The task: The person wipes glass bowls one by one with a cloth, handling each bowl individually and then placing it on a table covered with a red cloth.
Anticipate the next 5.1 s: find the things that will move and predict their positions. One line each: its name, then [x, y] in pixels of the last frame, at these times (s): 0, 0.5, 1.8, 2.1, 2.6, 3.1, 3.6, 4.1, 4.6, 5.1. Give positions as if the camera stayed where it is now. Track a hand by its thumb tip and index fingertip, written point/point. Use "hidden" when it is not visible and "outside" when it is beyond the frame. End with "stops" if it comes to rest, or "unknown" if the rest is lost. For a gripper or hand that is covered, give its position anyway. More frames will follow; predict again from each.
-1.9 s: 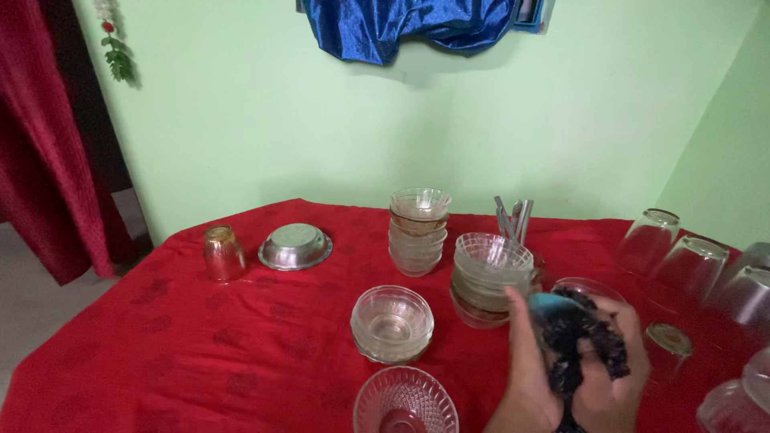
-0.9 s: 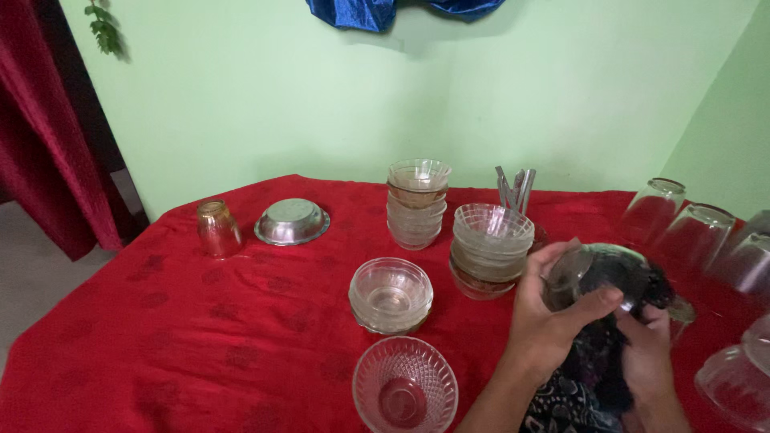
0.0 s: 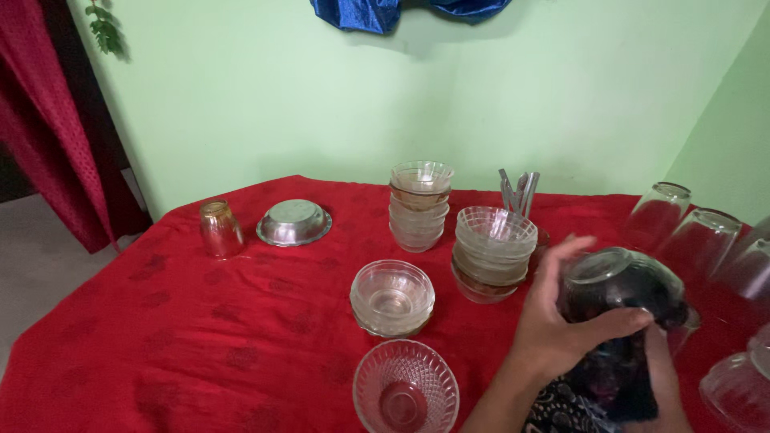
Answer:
dark patterned wiping cloth: [614, 355] [597, 353] [609, 307] [613, 292] [642, 306] [631, 314] [605, 322] [621, 313] [620, 316] [630, 306]
cut-pattern glass bowl: [618, 286] [595, 281] [581, 282] [574, 291] [600, 301] [598, 307] [594, 290] [590, 297] [591, 297] [595, 286]
left hand: [647, 316]/[591, 245] [617, 299]/[553, 235] [595, 276]/[558, 252] [599, 291]/[563, 279] [624, 331]/[574, 267] [579, 302]/[571, 282] [564, 290]/[553, 271] [565, 292]/[563, 282] [568, 303]/[566, 273] [557, 295]/[549, 274]
right hand: [634, 318]/[629, 306] [616, 302]/[607, 291] [589, 317]/[632, 288] [579, 310]/[626, 274] [600, 310]/[606, 304] [617, 314]/[651, 288] [604, 301]/[614, 298] [600, 299]/[637, 290] [605, 321]/[652, 293] [612, 302]/[657, 291]

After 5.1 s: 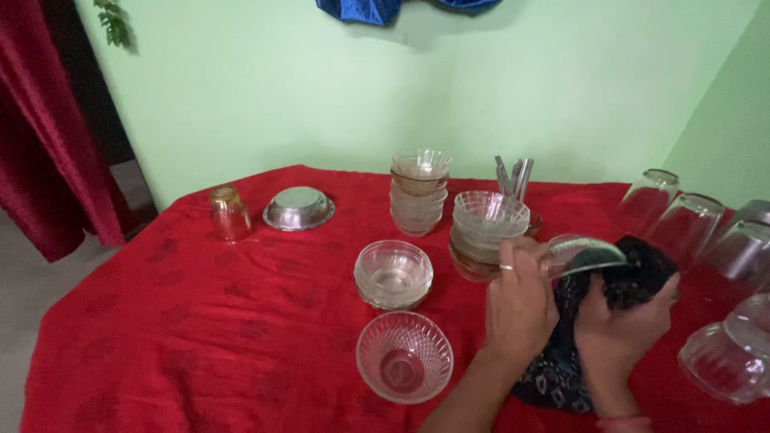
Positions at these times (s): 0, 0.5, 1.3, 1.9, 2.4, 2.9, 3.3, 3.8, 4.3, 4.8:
dark patterned wiping cloth: [614, 279] [608, 283] [606, 281] [631, 283] [588, 291] [629, 302] [629, 273] [533, 391] [572, 328] [492, 303]
cut-pattern glass bowl: [580, 259] [571, 273] [574, 270] [590, 260] [552, 248] [557, 243] [582, 249] [621, 247] [470, 314] [436, 338]
left hand: [546, 267]/[539, 248] [556, 270]/[540, 254] [561, 262]/[553, 246] [572, 263]/[545, 237] [549, 256]/[557, 239] [572, 285]/[576, 234] [596, 300]/[598, 293] [643, 306]/[642, 260] [440, 374]/[478, 350] [415, 394]/[458, 363]
right hand: [598, 275]/[637, 264] [591, 284]/[622, 262] [588, 285]/[617, 253] [603, 274]/[653, 264] [602, 288]/[615, 266] [619, 302]/[690, 284] [612, 288]/[616, 258] [524, 322]/[546, 279] [477, 329]/[487, 292] [477, 315]/[489, 281]

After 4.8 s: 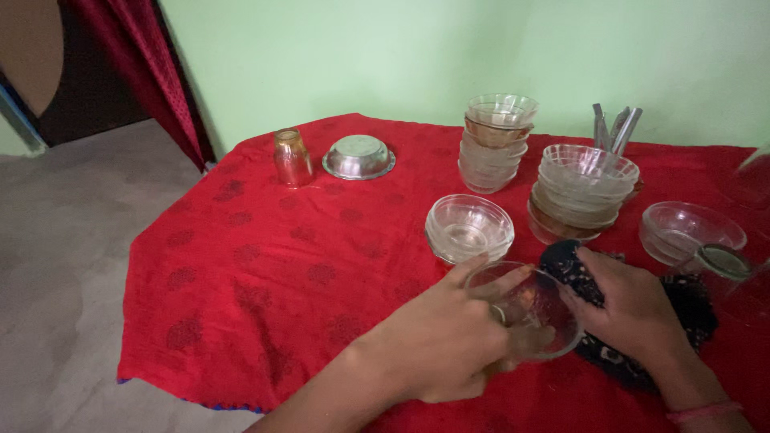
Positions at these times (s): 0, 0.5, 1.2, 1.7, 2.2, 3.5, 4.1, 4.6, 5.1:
dark patterned wiping cloth: [577, 277] [574, 282] [570, 280] [570, 280] [565, 278] [572, 279] [569, 282] [619, 255] [620, 249]
cut-pattern glass bowl: [527, 310] [504, 315] [501, 320] [422, 273] [394, 240] [397, 241] [381, 239] stops
cut-pattern glass bowl: [499, 332] [499, 332] [497, 336] [420, 289] [392, 252] [397, 251] [381, 250] stops
swirl-ribbed glass bowl: [588, 172] [588, 172] [588, 172] [588, 172] [588, 172] [588, 172] [588, 172] [599, 175] [599, 184]
left hand: [500, 368]/[554, 340] [497, 364]/[521, 338] [479, 383]/[458, 357] [405, 331]/[420, 299] [399, 285]/[399, 258] [419, 286]/[403, 211] [550, 213]/[543, 152] [614, 202]/[604, 170] [619, 176]/[621, 172]
right hand: [559, 288]/[575, 251] [564, 290]/[580, 250] [569, 302]/[580, 271] [570, 299]/[576, 271] [564, 296]/[576, 268] [574, 299]/[580, 263] [564, 300]/[567, 258] [610, 275]/[641, 236] [624, 258]/[656, 220]

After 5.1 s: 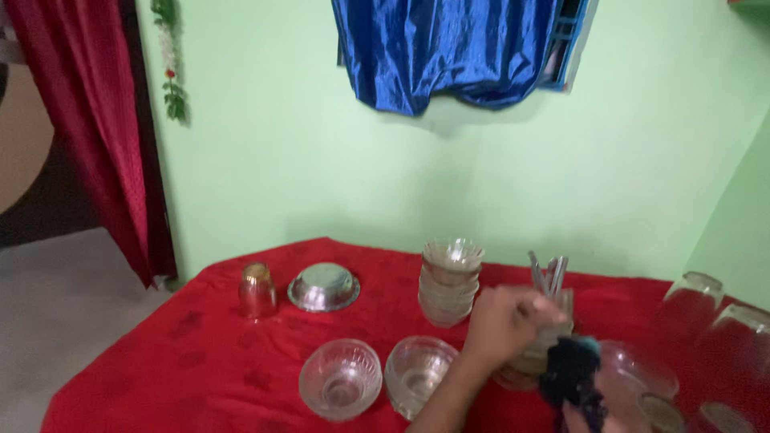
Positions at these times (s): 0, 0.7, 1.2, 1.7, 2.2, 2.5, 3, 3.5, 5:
dark patterned wiping cloth: [573, 376] [578, 306] [561, 309] [566, 317] [595, 314] [594, 324] [559, 318] [589, 317] [593, 341]
swirl-ribbed glass bowl: [541, 322] [539, 277] [552, 290] [555, 284] [580, 304] [571, 298] [573, 290] [562, 291] [592, 305]
left hand: [557, 316]/[558, 311] [499, 273]/[523, 257] [535, 292]/[544, 302] [519, 286]/[546, 283] [542, 300]/[570, 310] [526, 288]/[558, 292] [533, 294]/[554, 302] [521, 289]/[551, 292] [568, 319]/[584, 313]
right hand: [577, 385]/[599, 349] [554, 326]/[589, 299] [544, 322]/[581, 285] [545, 319]/[578, 294] [624, 326]/[616, 291] [607, 317]/[631, 298] [551, 326]/[580, 298] [595, 328]/[619, 303] [605, 330]/[614, 304]

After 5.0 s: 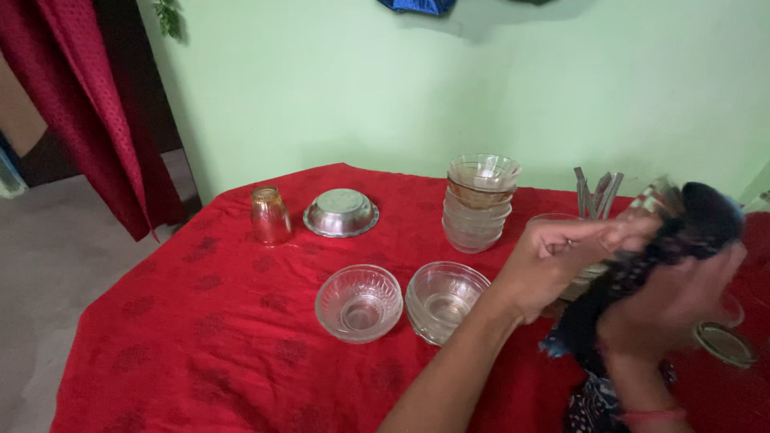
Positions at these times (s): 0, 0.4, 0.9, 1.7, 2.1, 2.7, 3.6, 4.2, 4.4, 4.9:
dark patterned wiping cloth: [650, 259] [651, 248] [640, 244] [666, 233] [684, 229] [686, 258] [641, 240] [625, 246] [631, 243] [640, 258]
swirl-ribbed glass bowl: [644, 223] [644, 218] [636, 214] [615, 210] [660, 202] [612, 228] [642, 213] [658, 229] [673, 234] [645, 251]
left hand: [616, 236]/[637, 229] [618, 245]/[635, 229] [605, 227]/[625, 212] [570, 202]/[607, 183] [618, 222]/[637, 215] [561, 190]/[581, 172] [655, 259]/[583, 154] [670, 281]/[638, 191] [682, 273]/[589, 179] [659, 293]/[616, 213]
right hand: [671, 243]/[679, 216] [655, 244]/[679, 217] [639, 238]/[682, 210] [663, 240]/[694, 212] [668, 241]/[726, 211] [665, 264]/[709, 250] [645, 231]/[684, 231] [628, 235]/[648, 216] [655, 233]/[667, 224] [625, 262]/[652, 240]

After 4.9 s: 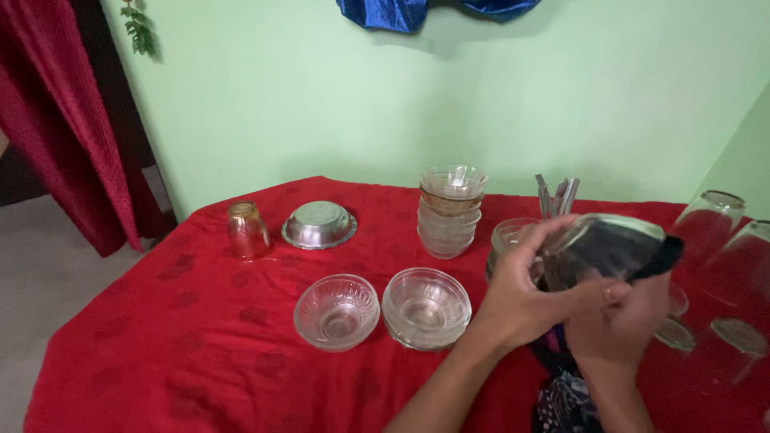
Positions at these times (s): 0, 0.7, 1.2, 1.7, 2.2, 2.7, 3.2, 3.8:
dark patterned wiping cloth: [602, 262] [615, 271] [595, 286] [583, 286] [584, 276] [567, 323] [619, 324] [591, 326]
swirl-ribbed glass bowl: [604, 255] [615, 266] [619, 271] [611, 264] [604, 258] [590, 267] [525, 228] [364, 292]
left hand: [616, 293]/[579, 221] [619, 329]/[578, 213] [614, 328]/[607, 236] [618, 315]/[589, 216] [618, 306]/[593, 217] [601, 331]/[601, 261] [490, 199]/[501, 186] [334, 252]/[336, 268]
right hand: [588, 266]/[612, 245] [584, 272]/[619, 255] [618, 263]/[615, 240] [617, 263]/[618, 241] [602, 267]/[614, 245] [611, 284]/[596, 272] [631, 279]/[611, 271] [628, 307]/[613, 304]

